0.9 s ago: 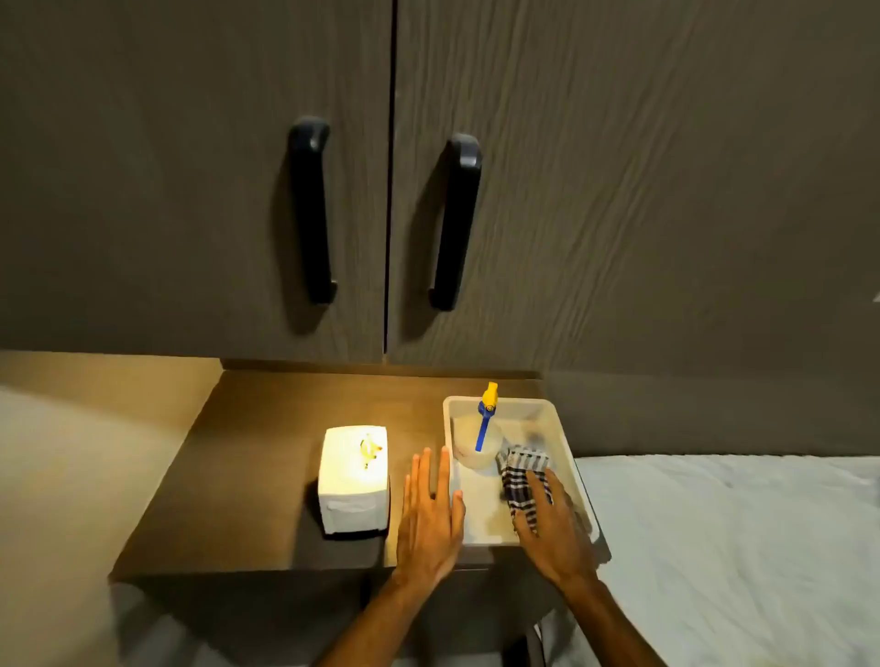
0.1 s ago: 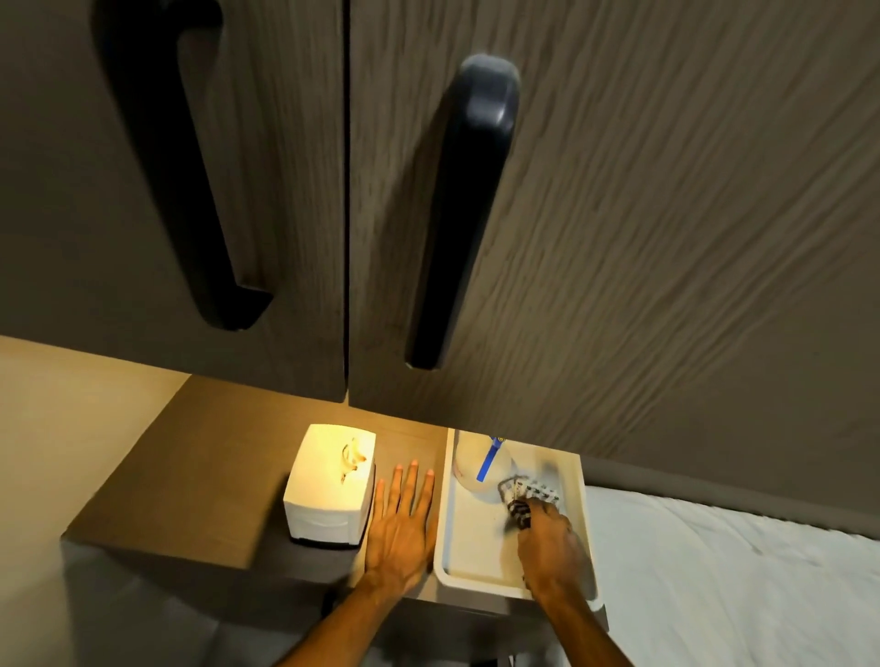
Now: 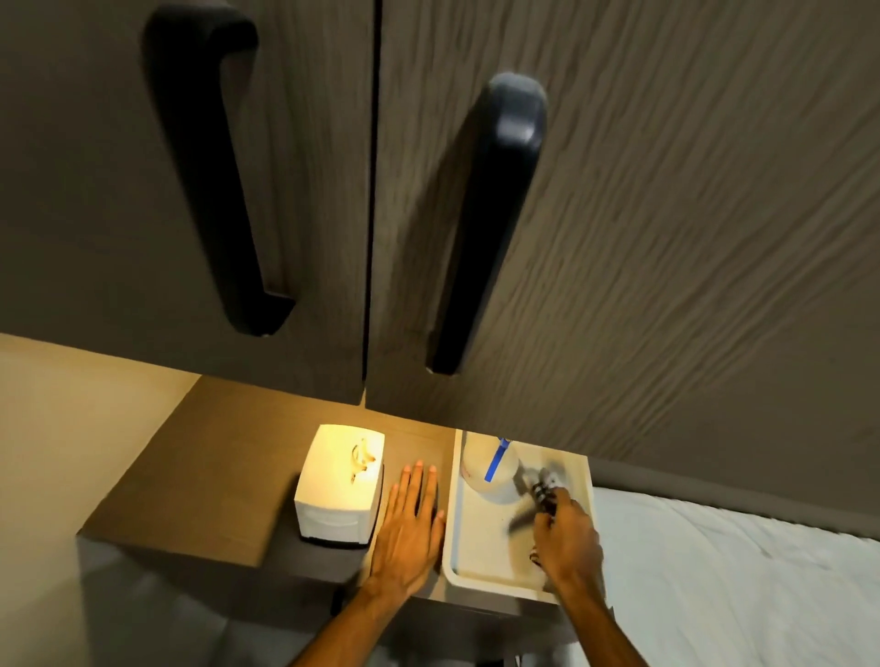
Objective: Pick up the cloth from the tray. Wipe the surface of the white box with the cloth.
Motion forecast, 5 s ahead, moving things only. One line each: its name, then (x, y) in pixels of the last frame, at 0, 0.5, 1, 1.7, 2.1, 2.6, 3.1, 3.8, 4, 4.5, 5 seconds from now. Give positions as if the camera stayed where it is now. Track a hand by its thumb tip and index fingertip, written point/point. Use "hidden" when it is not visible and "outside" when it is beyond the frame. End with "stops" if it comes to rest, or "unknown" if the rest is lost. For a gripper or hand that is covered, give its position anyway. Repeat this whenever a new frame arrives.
black and white checkered cloth: (545, 498) (437, 475) (351, 430) (362, 433) (360, 422) (366, 423) (366, 421) (374, 447) (354, 436) (372, 454) (405, 445)
left hand: (447, 517)/(433, 477) (317, 451)/(317, 418) (321, 461)/(321, 422) (318, 459)/(320, 423) (318, 463)/(321, 425) (320, 459)/(321, 420) (322, 466)/(323, 424) (323, 459)/(323, 419) (321, 471)/(322, 428) (320, 466)/(323, 421) (326, 455)/(327, 415)
right hand: (540, 505)/(551, 499) (419, 498)/(441, 466) (325, 459)/(340, 423) (362, 434)/(384, 410) (349, 432)/(365, 401) (349, 433)/(362, 402) (350, 432)/(360, 401) (362, 460)/(379, 430) (322, 474)/(335, 434) (319, 500)/(349, 458) (418, 444)/(411, 442)

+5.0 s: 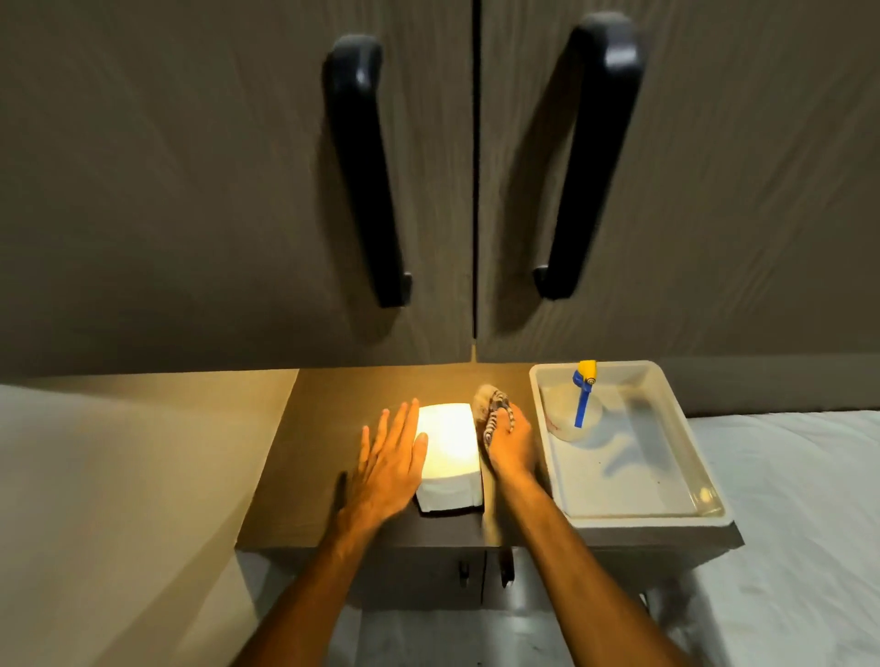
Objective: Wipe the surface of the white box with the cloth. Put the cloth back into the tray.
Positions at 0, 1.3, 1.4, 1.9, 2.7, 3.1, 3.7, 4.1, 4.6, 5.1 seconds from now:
black and white checkered cloth: (491, 413) (475, 410) (481, 423) (479, 423) (476, 424) (484, 447) (489, 419) (487, 465) (674, 419) (642, 449)
left hand: (424, 436)/(413, 402) (457, 419)/(450, 403) (457, 421)/(450, 404) (457, 419)/(449, 402) (462, 424)/(453, 406) (460, 419)/(450, 403) (484, 433)/(470, 410) (455, 419)/(445, 402) (565, 473)/(549, 436) (552, 483)/(522, 445)
right hand: (503, 408)/(495, 409) (486, 417)/(476, 406) (493, 434)/(490, 419) (487, 437)/(480, 427) (474, 443)/(471, 425) (479, 467)/(469, 454) (494, 440)/(489, 423) (486, 480)/(477, 472) (674, 440)/(682, 419) (629, 478)/(639, 475)

